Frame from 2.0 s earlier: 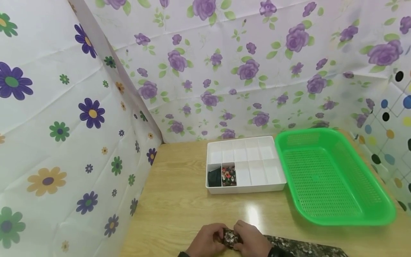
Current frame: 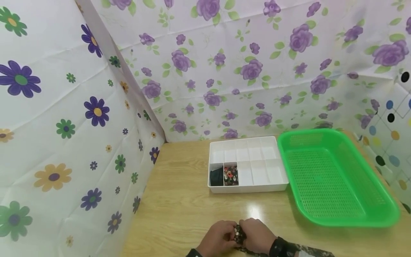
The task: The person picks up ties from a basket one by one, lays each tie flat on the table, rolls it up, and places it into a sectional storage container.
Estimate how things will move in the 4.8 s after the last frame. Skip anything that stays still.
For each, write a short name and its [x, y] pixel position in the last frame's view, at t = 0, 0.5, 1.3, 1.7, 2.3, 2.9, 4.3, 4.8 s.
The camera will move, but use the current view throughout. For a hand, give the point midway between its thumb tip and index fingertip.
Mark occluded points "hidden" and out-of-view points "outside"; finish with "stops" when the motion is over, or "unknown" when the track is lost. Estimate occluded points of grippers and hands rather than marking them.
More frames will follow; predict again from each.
dark brown floral tie: [239, 234] [240, 237] [232, 233] [232, 231] [239, 234] [245, 240] [240, 226] [245, 227]
left hand: [233, 239] [234, 238] [224, 231] [225, 231] [230, 236] [236, 238] [234, 225] [237, 228]
right hand: [239, 234] [241, 239] [234, 238] [235, 238] [241, 236] [242, 242] [238, 228] [239, 226]

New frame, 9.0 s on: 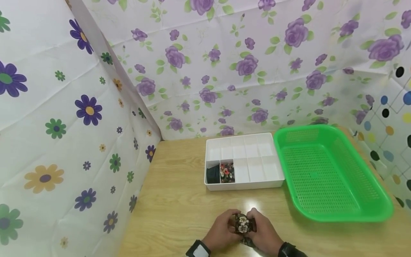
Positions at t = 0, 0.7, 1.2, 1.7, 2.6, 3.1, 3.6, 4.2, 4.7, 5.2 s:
dark brown floral tie: [242, 223] [242, 222] [241, 222] [245, 221] [246, 218] [243, 216] [242, 206] [242, 198] [241, 185] [242, 167]
left hand: [239, 221] [237, 219] [237, 218] [239, 216] [242, 214] [242, 211] [237, 201] [236, 193] [231, 180] [199, 176]
right hand: [243, 224] [241, 224] [239, 222] [244, 223] [246, 222] [245, 220] [244, 205] [238, 194] [237, 181] [240, 161]

